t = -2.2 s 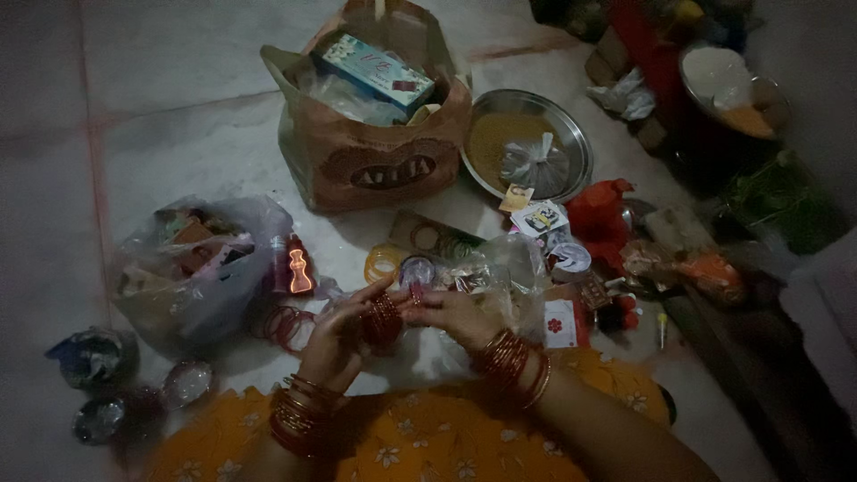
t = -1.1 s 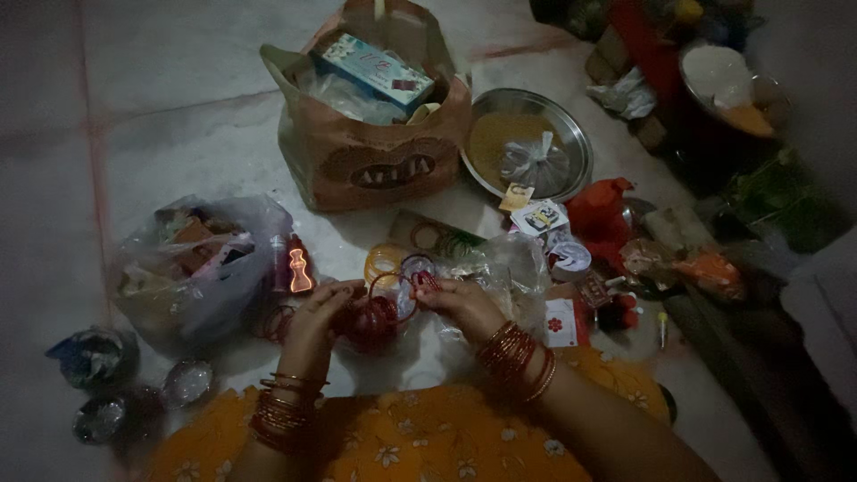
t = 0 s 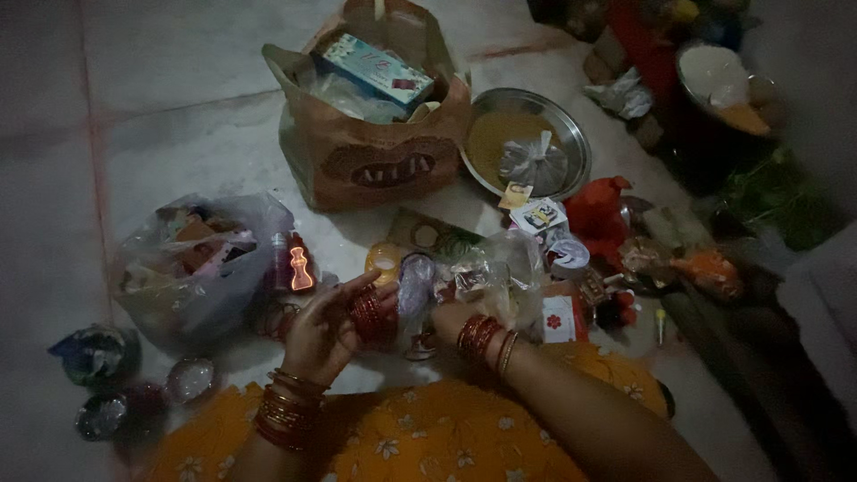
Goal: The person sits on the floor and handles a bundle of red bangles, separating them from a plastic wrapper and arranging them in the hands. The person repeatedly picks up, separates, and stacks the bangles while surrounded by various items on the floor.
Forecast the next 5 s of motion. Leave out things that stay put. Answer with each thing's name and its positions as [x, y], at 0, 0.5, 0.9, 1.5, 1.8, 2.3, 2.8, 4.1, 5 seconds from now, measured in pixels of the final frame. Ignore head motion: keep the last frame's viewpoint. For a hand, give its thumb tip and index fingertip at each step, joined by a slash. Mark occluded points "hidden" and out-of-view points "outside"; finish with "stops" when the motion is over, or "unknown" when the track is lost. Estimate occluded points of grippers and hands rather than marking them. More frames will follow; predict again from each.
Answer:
thin red bangle: hidden hidden hidden [393, 290] [396, 298] [420, 333] [444, 367] stops
left hand: [339, 285]/[376, 273] [354, 289]/[386, 272] [361, 291]/[391, 274] [352, 297]/[362, 290] [350, 294]/[363, 284] [345, 291]/[359, 277] [344, 287]/[364, 273] [331, 283]/[352, 273] [359, 293]/[372, 289]
right hand: [430, 345]/[430, 334] [420, 301]/[414, 303] [404, 315]/[397, 311] [430, 282]/[419, 286] [427, 289]/[422, 295] [429, 332]/[430, 322] [420, 297]/[417, 296] [432, 280]/[420, 281] [415, 308]/[404, 306]

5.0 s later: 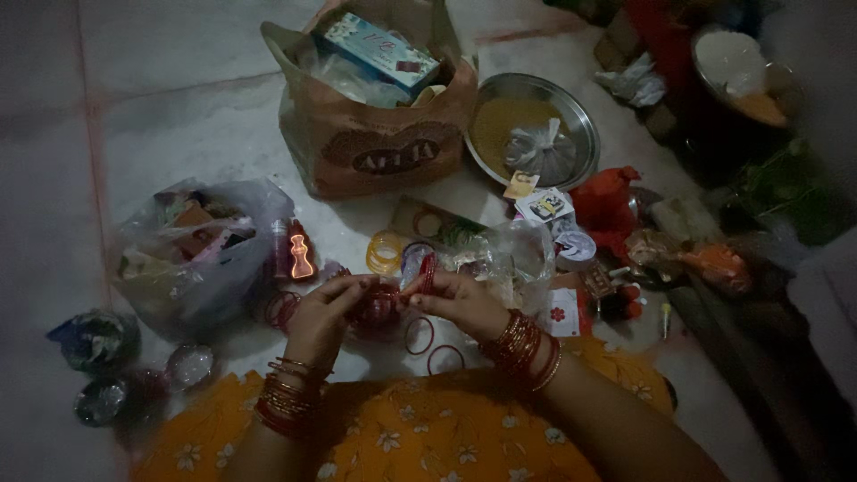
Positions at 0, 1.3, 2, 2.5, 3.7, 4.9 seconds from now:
bundle of red bangles: [375, 307] [372, 308] [371, 307] [367, 302] [375, 306] [392, 314]
small stack of red bangles: [426, 274] [416, 278] [417, 280] [432, 265] [532, 251] hidden
thin red bangle: hidden hidden hidden [398, 288] [518, 276] hidden
left hand: [359, 283]/[373, 280] [325, 261]/[385, 263] [329, 263]/[384, 265] [326, 268]/[351, 262] [391, 301]/[401, 293] [408, 311]/[421, 307]
right hand: [417, 299]/[405, 297] [422, 268]/[393, 278] [412, 294]/[405, 297] [426, 274]/[423, 284] [525, 260]/[536, 260] [515, 269]/[527, 265]

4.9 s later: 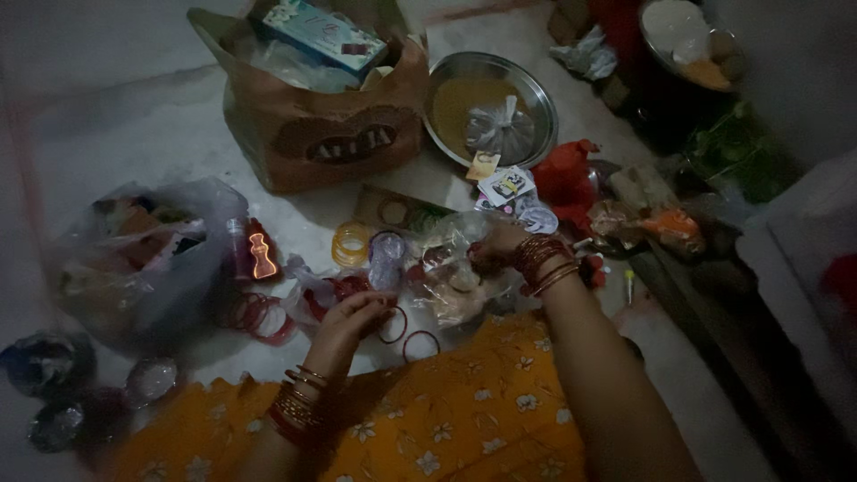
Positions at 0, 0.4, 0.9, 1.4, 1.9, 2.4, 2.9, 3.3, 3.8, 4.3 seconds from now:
bundle of red bangles: [362, 308] [367, 316] [364, 310] [342, 303] [334, 297] [337, 305] [350, 306] stops
small stack of red bangles: hidden [461, 234] [395, 273] [409, 269] [403, 270] [398, 270] [388, 276] [391, 267] [400, 263] [393, 264]
thin red bangle: hidden hidden hidden [379, 290] [399, 332] [408, 343] stops
left hand: [377, 303]/[391, 299] [332, 278]/[376, 272] [309, 274]/[368, 262] [303, 271]/[346, 270] [285, 269]/[327, 267] [296, 267]/[345, 263] [298, 269]/[359, 259] [322, 267]/[359, 258] [337, 288]/[347, 281] [337, 288]/[348, 287]
right hand: [486, 254]/[498, 250] [458, 227]/[454, 225] [395, 300]/[390, 299] [406, 280]/[405, 280] [412, 325]/[415, 319] [397, 276]/[406, 285] [376, 302]/[370, 301] [390, 285]/[389, 283] [403, 273]/[401, 275] [396, 271]/[388, 280]

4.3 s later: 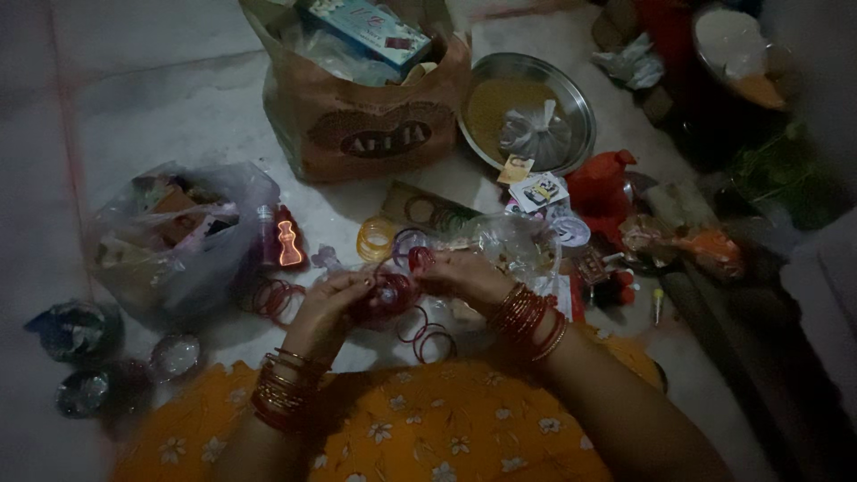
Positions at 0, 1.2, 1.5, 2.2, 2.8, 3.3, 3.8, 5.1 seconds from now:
small stack of red bangles: [420, 261] [417, 279] [413, 285] [409, 289] [420, 266] [411, 279] [420, 268] [542, 225]
left hand: [364, 281]/[374, 281] [365, 275]/[381, 266] [389, 301]/[388, 260] [411, 320]/[402, 271] [309, 252]/[384, 250] [313, 255]/[391, 252] [344, 256]/[381, 257] [367, 288]/[374, 282]
right hand: [424, 268]/[414, 277] [435, 239]/[390, 279] [434, 247]/[394, 280] [426, 253]/[395, 283] [412, 290]/[396, 288] [400, 305]/[396, 303] [411, 284]/[410, 288] [534, 239]/[531, 238]

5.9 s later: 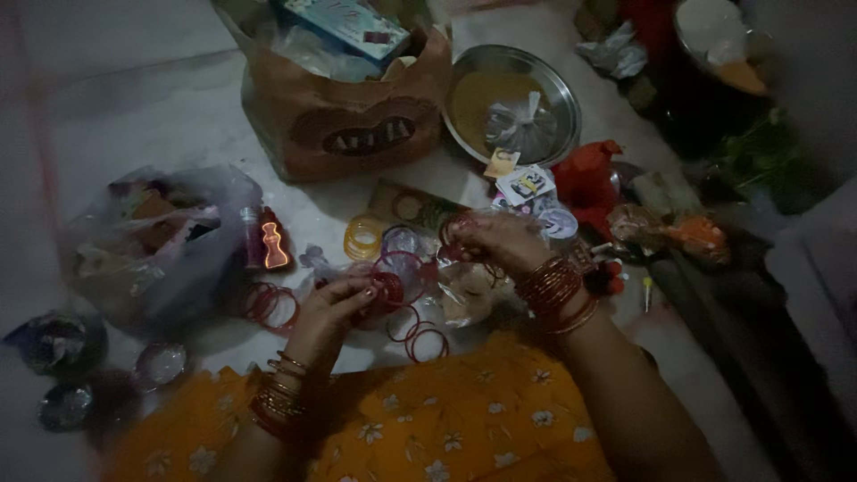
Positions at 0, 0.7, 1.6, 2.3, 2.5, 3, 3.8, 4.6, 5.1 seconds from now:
bundle of red bangles: [375, 293] [370, 289] [361, 288] [370, 293] [359, 295] [356, 307] [365, 304] [350, 298] [361, 295]
small stack of red bangles: [459, 246] [419, 257] [403, 275] [415, 260] [420, 275] [417, 274] [409, 279] [443, 226] [420, 224]
thin red bangle: hidden hidden hidden hidden hidden hidden hidden [436, 232] [410, 208]
left hand: [367, 290]/[376, 285] [378, 303]/[383, 299] [393, 314]/[396, 305] [357, 286]/[361, 279] [314, 266]/[338, 255] [306, 259]/[367, 251] [316, 265]/[369, 256] [329, 273]/[340, 262] [344, 275]/[359, 270]
right hand: [454, 225]/[457, 242] [418, 261]/[408, 265] [401, 294]/[395, 291] [414, 277]/[413, 280] [416, 316]/[409, 299] [416, 290]/[416, 289] [388, 310]/[384, 306] [434, 239]/[447, 252] [418, 230]/[428, 221]

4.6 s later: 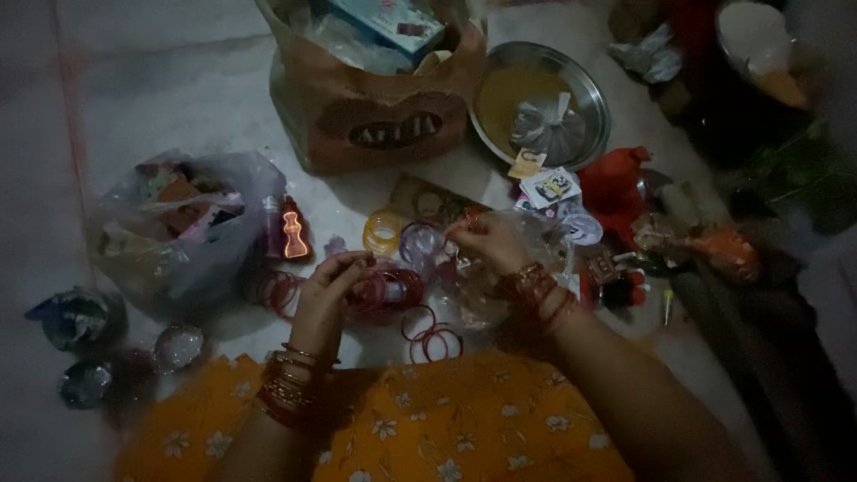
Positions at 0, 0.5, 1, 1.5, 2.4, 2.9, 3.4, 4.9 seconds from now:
bundle of red bangles: [375, 291] [386, 289] [366, 282] [364, 276] [371, 286] [372, 285] [369, 285] [382, 274]
small stack of red bangles: [469, 225] [446, 222] [421, 219] [402, 248] [411, 229] [403, 238] [413, 227] [390, 263]
thin red bangle: [462, 230] [435, 205] [425, 203] stops
left hand: [357, 265]/[367, 255] [370, 267]/[385, 264] [306, 243]/[369, 231] [312, 244]/[367, 228] [331, 253]/[350, 250] [348, 258]/[358, 253] [351, 261]/[360, 255] [372, 271]/[379, 261]
right hand: [459, 237]/[470, 251] [441, 227]/[452, 219] [410, 229]/[411, 235] [390, 272]/[393, 271] [410, 236]/[409, 243] [393, 251]/[389, 255] [398, 240]/[393, 244] [395, 300]/[381, 289]

